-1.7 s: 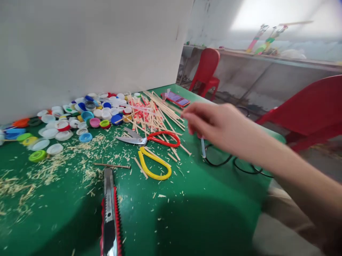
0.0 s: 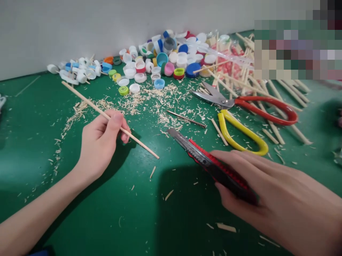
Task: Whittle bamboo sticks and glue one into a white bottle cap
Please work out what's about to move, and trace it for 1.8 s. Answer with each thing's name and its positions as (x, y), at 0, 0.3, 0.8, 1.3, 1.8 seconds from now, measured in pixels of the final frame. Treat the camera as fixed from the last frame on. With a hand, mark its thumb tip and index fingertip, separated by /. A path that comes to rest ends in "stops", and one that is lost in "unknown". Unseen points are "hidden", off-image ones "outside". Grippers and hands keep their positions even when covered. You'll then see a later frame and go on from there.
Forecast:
bamboo stick: (111, 119) (116, 125) (119, 143) (117, 167) (115, 163)
left hand: (121, 113)/(125, 131) (118, 109)/(123, 133) (126, 137)/(131, 155) (147, 179)/(139, 183) (136, 167)/(149, 181)

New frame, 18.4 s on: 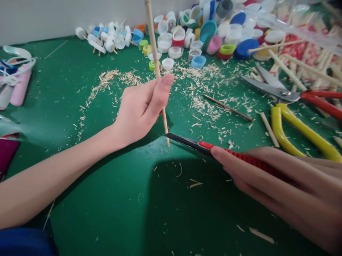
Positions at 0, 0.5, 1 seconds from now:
bamboo stick: (158, 71) (158, 76) (159, 82)

